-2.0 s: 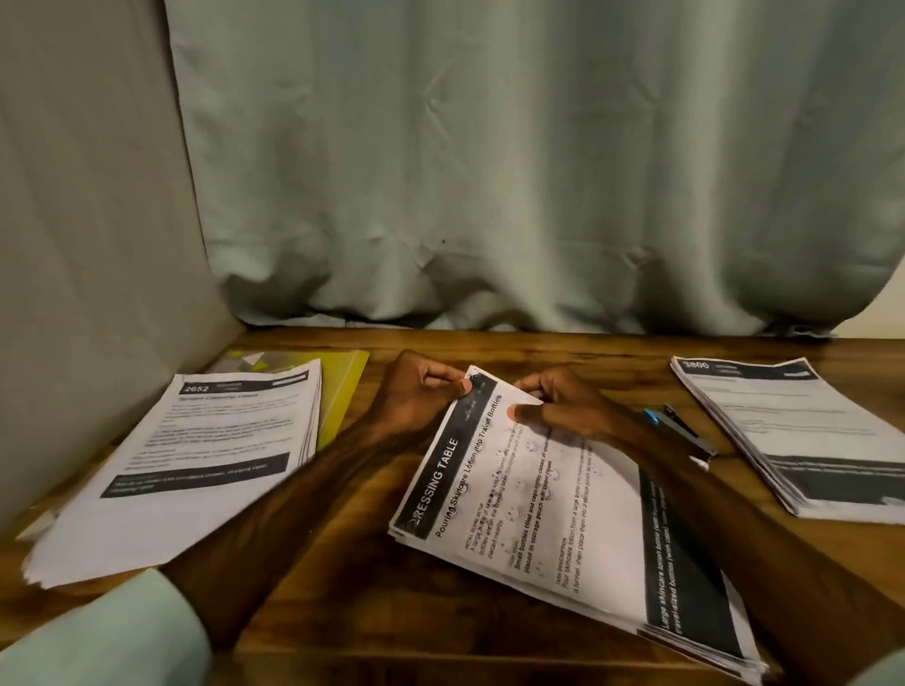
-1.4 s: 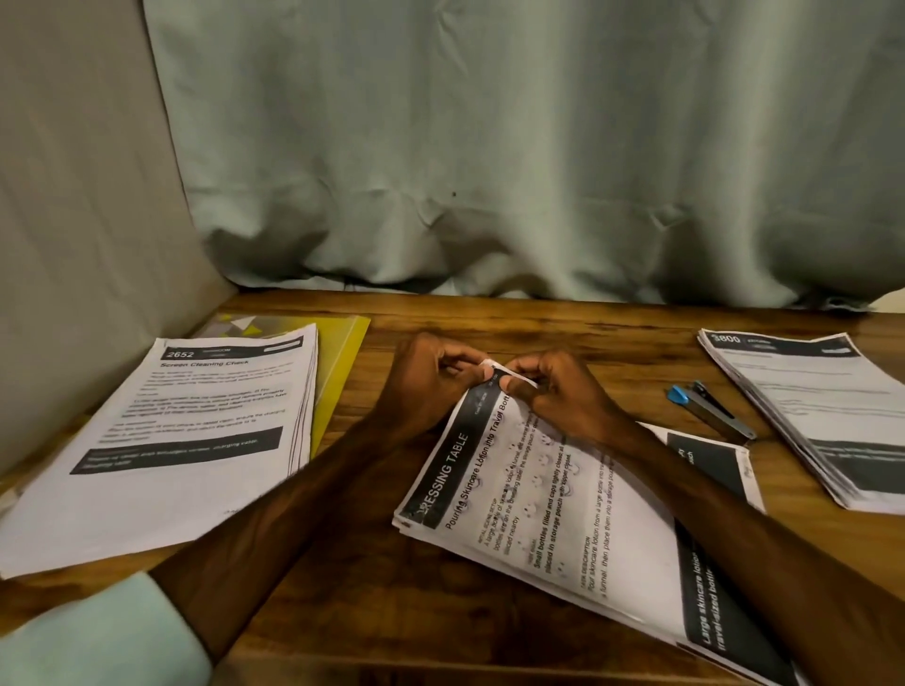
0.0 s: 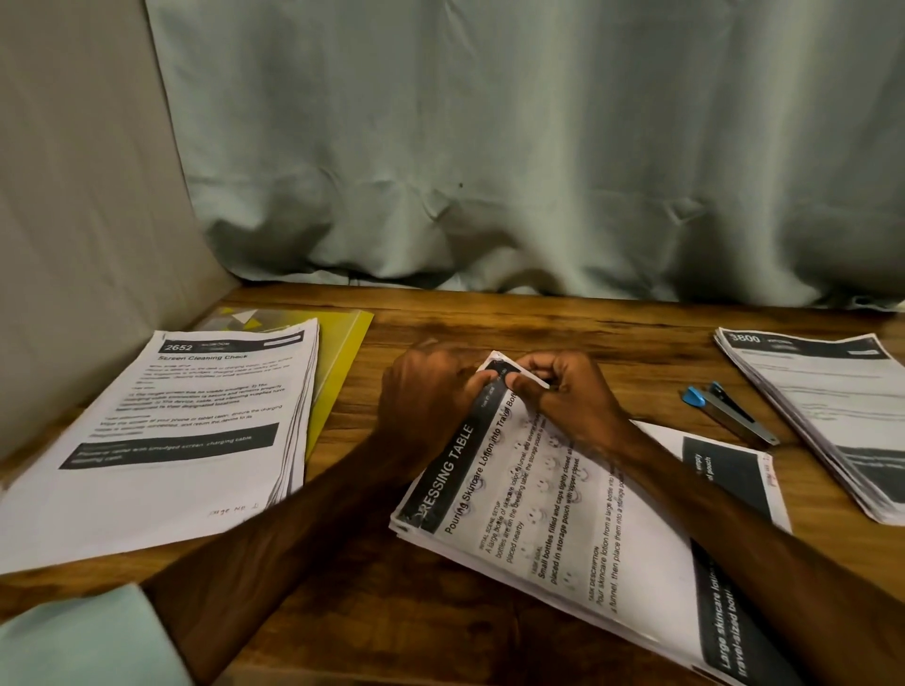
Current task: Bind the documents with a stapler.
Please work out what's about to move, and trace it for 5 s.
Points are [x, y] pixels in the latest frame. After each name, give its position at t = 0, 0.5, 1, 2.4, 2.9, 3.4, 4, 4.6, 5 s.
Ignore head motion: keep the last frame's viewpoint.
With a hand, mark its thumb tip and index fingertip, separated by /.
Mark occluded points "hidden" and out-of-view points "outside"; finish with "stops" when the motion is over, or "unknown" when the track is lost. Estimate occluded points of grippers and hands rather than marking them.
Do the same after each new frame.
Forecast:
"Dressing Table" paper stack: [583, 509] [580, 507] [578, 509] [577, 509] [577, 511] [576, 511] [576, 510] [564, 490] [558, 480]
left hand: [491, 364]/[479, 348] [485, 375]/[480, 362] [489, 368]/[483, 359] [497, 374]/[498, 361] [509, 368]/[506, 359] [499, 362]/[496, 348] [497, 359]/[501, 346] [487, 343]/[491, 332] [490, 339]/[492, 331]
right hand: [511, 373]/[503, 380] [513, 374]/[502, 378] [512, 374]/[501, 379] [511, 375]/[500, 379] [509, 373]/[500, 379] [511, 374]/[500, 377] [513, 371]/[500, 369] [534, 399]/[522, 385] [532, 390]/[522, 384]

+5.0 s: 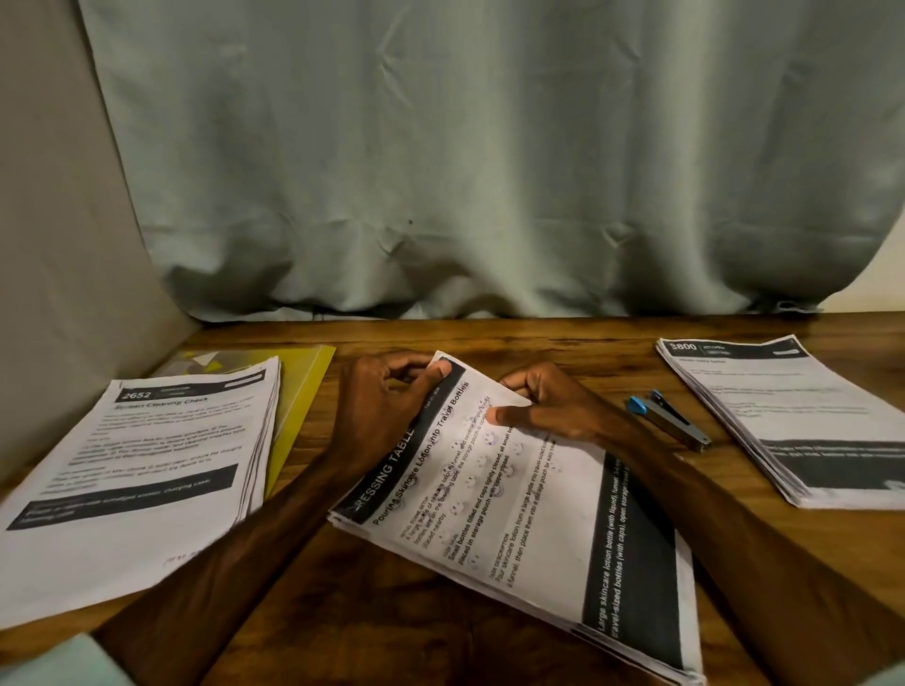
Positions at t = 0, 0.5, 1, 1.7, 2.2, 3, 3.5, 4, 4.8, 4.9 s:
"Dressing Table" paper stack: [515, 495] [514, 500] [507, 473] [469, 372] [512, 332] [461, 320] [516, 365] [508, 379] [510, 382] [513, 387]
left hand: [441, 365]/[443, 358] [439, 363]/[437, 352] [442, 363]/[414, 334] [423, 336]/[423, 327] [454, 291]/[450, 293] [436, 341]/[423, 339] [394, 349]/[384, 340] [424, 365]/[421, 360] [408, 378]/[390, 359] [408, 376]/[390, 359]
right hand: [485, 411]/[478, 405] [483, 415]/[474, 408] [510, 385]/[503, 385] [531, 358]/[527, 342] [580, 360]/[583, 339] [571, 384]/[572, 362] [613, 351]/[624, 332] [608, 376]/[635, 353] [635, 347]/[634, 337] [673, 312]/[664, 302]

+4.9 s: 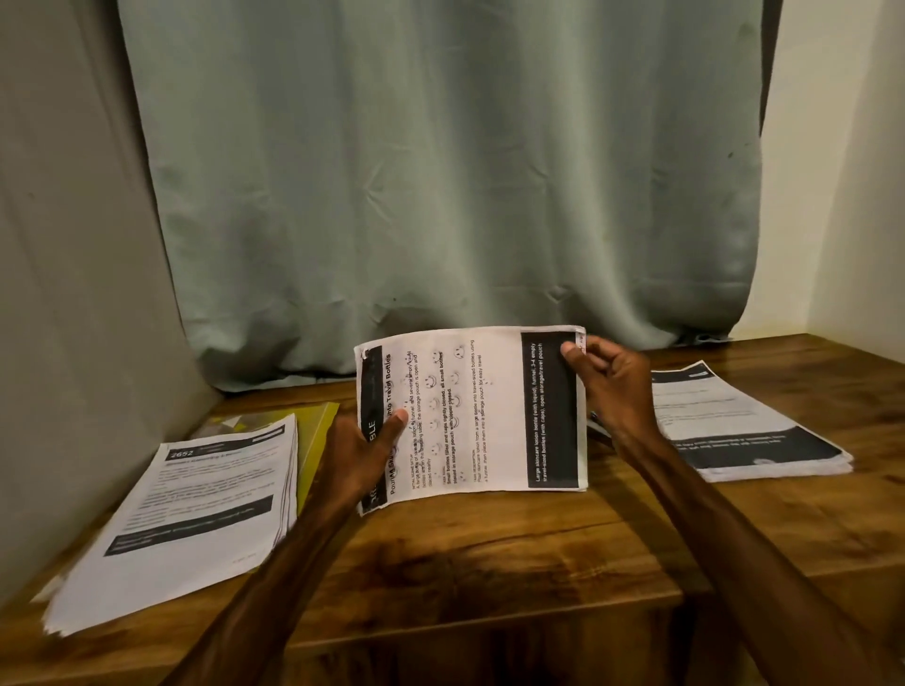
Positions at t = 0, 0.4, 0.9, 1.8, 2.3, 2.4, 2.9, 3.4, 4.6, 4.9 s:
"Dressing Table" paper stack: [474, 412] [478, 422] [498, 482] [501, 502] [500, 499] [501, 499] [498, 500] stops
left hand: [400, 411]/[386, 402] [406, 415]/[402, 407] [443, 440]/[443, 428] [447, 438]/[445, 407] [445, 437]/[446, 402] [446, 444]/[448, 406] [448, 429]/[450, 407] [445, 412]/[440, 401] [452, 419]/[448, 412] [450, 413]/[441, 418]
right hand: [569, 351]/[564, 345] [590, 343]/[581, 339] [451, 394]/[447, 377] [466, 415]/[465, 419] [467, 414]/[465, 418] [467, 413]/[464, 416] [463, 418]/[460, 420] [458, 422]/[452, 421] stops

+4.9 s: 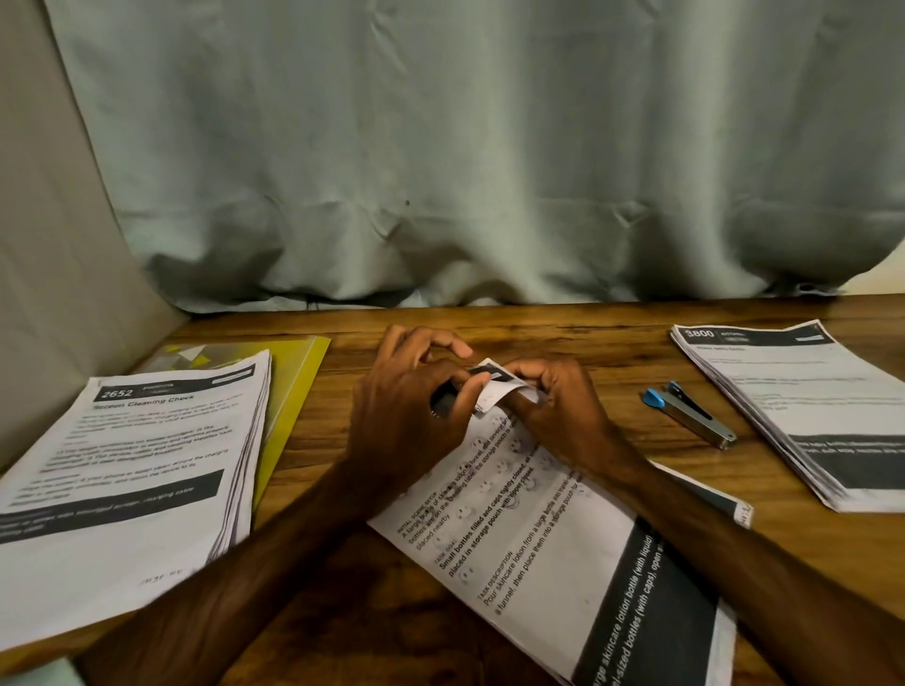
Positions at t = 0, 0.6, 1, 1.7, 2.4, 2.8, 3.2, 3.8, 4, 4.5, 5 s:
"Dressing Table" paper stack: [540, 518] [539, 516] [541, 516] [537, 517] [531, 514] [524, 509] [513, 423] [487, 376] [497, 308] [533, 319] [574, 465]
left hand: [480, 376]/[464, 381] [481, 386]/[482, 371] [494, 415]/[486, 382] [474, 388]/[470, 372] [469, 381]/[465, 362] [459, 351]/[446, 334] [437, 346]/[409, 338] [416, 322]/[431, 327] [413, 266]/[428, 266] [445, 289]/[470, 289] [417, 350]/[332, 270]
right hand: [487, 387]/[482, 388] [492, 392]/[485, 385] [497, 386]/[488, 379] [483, 386]/[474, 380] [478, 386]/[472, 389] [487, 396]/[495, 408] [558, 327]/[555, 339] [537, 353]/[535, 341] [561, 292]/[564, 279] [587, 293]/[584, 279] [568, 364]/[561, 362]

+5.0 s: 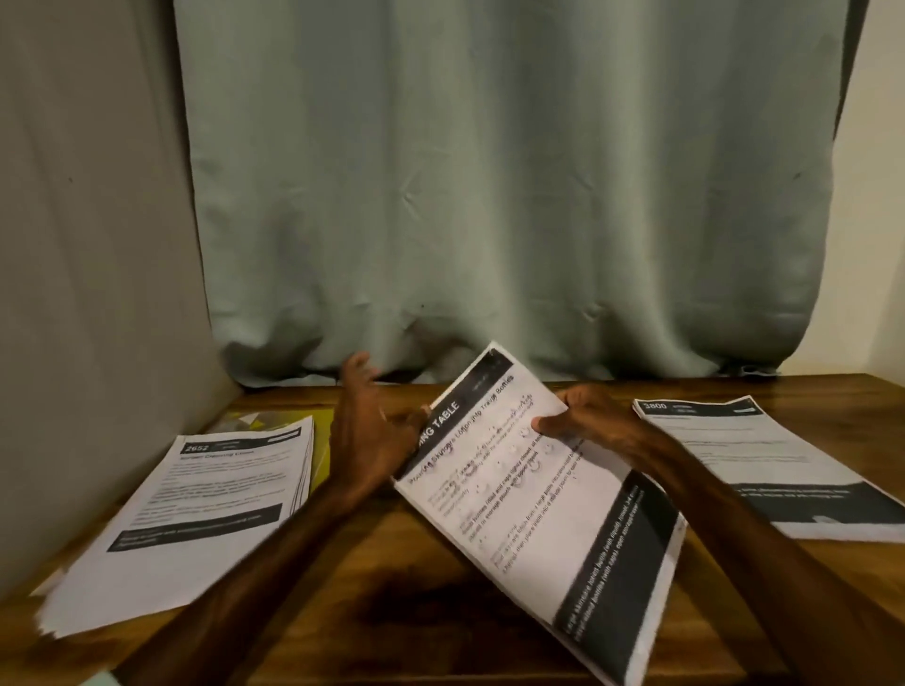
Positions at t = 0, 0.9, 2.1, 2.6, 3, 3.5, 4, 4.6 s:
"Dressing Table" paper stack: [540, 495] [534, 539] [531, 541] [529, 533] [524, 525] [508, 449] [534, 395] [537, 385]
left hand: [431, 411]/[375, 358] [467, 431]/[473, 428] [470, 434]/[467, 432] [466, 429]/[469, 417] [476, 436]/[470, 444] [442, 375]/[439, 365] [476, 351]/[479, 351] [461, 395]/[460, 398]
right hand: [535, 423]/[531, 422] [484, 430]/[479, 421] [489, 430]/[484, 421] [493, 428]/[490, 427] [492, 415]/[488, 415] [548, 417]/[543, 413] [593, 395]/[588, 381] [595, 369]/[597, 357]

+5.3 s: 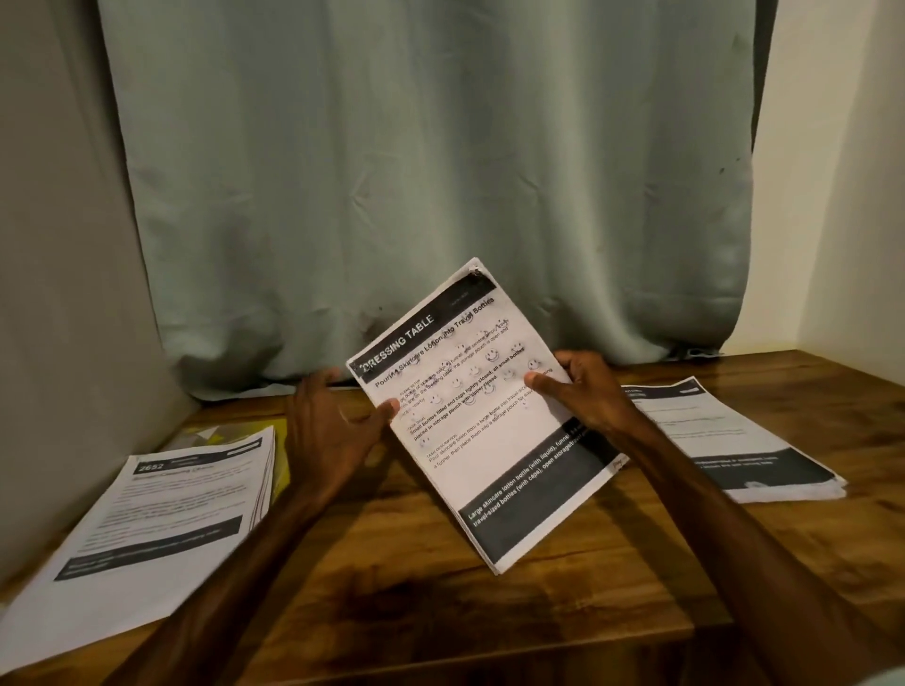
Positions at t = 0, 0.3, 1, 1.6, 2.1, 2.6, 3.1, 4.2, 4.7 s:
"Dressing Table" paper stack: [484, 410] [478, 485] [505, 557] [512, 559] [517, 559] stops
small blue and silver stapler: [593, 450] [593, 450] [593, 450] [593, 450] [592, 453] [524, 406] [481, 431] [470, 436] [469, 436]
left hand: [395, 407]/[345, 378] [427, 388]/[416, 380] [447, 441]/[450, 439] [444, 446]/[445, 446] [445, 446]/[446, 445] [445, 444]/[448, 444] [444, 442]/[445, 439] stops
right hand: [527, 378]/[525, 369] [506, 436]/[502, 433] [463, 442]/[459, 436] [464, 442]/[462, 441] [561, 462]/[583, 431] [524, 390]/[509, 402] [481, 443]/[468, 422] [468, 448]/[454, 430] [467, 447]/[453, 430]

